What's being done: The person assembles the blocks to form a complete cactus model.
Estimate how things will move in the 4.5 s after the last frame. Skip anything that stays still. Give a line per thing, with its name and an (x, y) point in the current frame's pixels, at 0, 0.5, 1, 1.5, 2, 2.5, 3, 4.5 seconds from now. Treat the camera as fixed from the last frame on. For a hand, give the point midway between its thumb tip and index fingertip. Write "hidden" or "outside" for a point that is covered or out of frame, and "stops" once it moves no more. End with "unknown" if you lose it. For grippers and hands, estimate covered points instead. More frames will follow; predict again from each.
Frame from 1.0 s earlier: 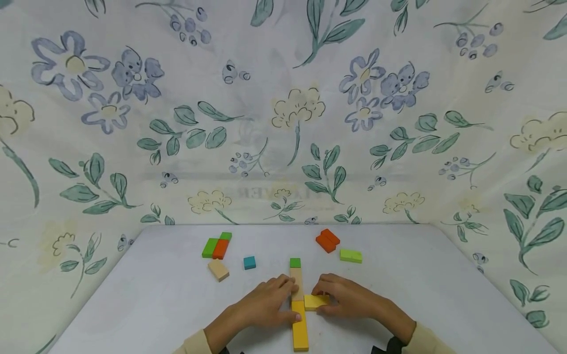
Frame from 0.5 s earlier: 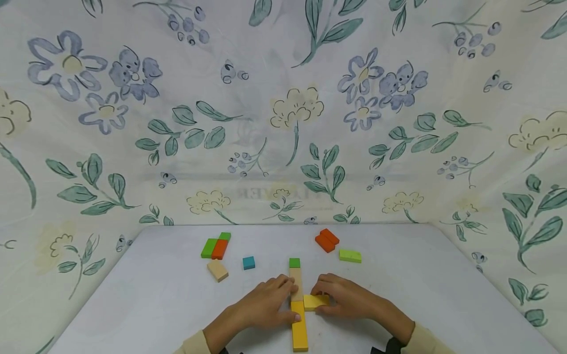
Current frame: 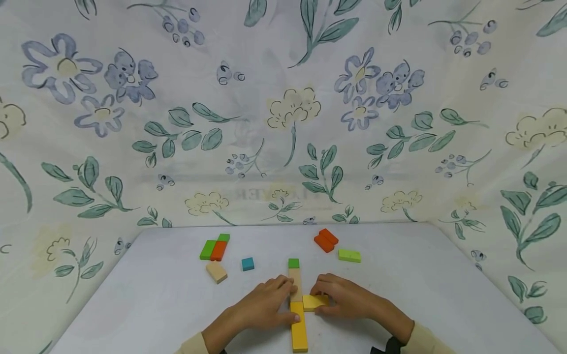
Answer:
lime green block: (349, 255) (349, 255) (349, 255) (349, 255) (348, 255) (348, 255) (349, 264) (342, 266)
right hand: (307, 306) (307, 306) (309, 296) (327, 267) (337, 255) (336, 255) (337, 262) (336, 266)

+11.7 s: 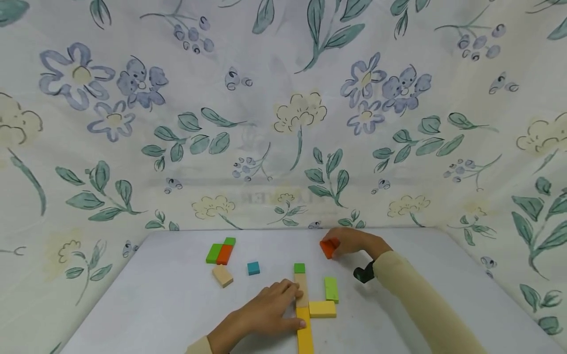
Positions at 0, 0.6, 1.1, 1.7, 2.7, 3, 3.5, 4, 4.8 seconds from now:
red rectangular block: (328, 249) (327, 247) (333, 250) (331, 255) (330, 263) (330, 264) stops
right hand: (321, 251) (319, 249) (323, 251) (322, 255) (322, 264) (321, 265) (320, 268) (320, 270) (322, 276)

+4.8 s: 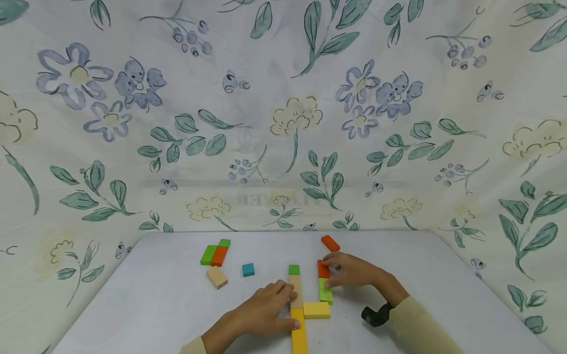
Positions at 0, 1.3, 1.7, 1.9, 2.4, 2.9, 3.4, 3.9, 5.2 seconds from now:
left hand: (294, 312) (293, 312) (293, 312) (293, 312) (293, 312) (294, 312) (291, 300) (232, 268) (217, 260)
right hand: (316, 277) (312, 288) stops

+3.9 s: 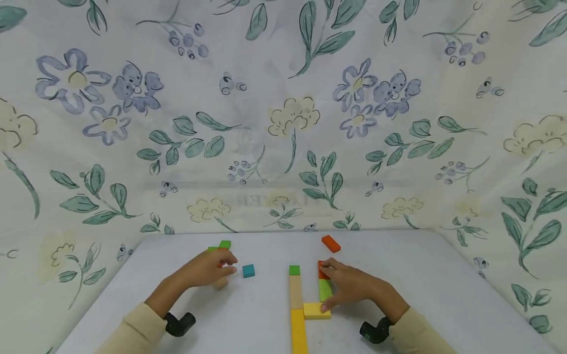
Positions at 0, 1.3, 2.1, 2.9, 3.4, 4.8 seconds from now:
red rectangular block: hidden (222, 257) (224, 257) (264, 246) (285, 247) (295, 258)
left hand: (231, 269) (217, 261) (220, 261) (259, 248) (281, 250) (291, 260)

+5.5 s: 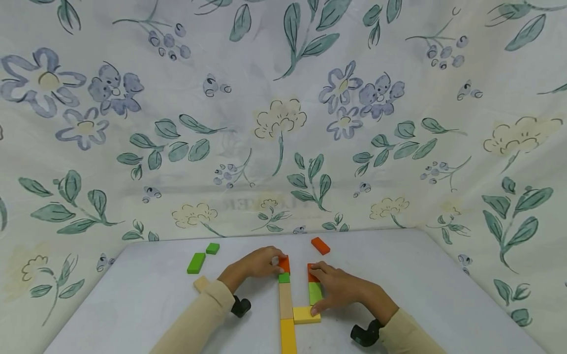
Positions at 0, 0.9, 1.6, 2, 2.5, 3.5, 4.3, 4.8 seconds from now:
small green square block: hidden (284, 278) (284, 281) (283, 286) (283, 291) stops
long natural wood block: hidden (286, 301) (285, 304) (286, 311) (286, 317) stops

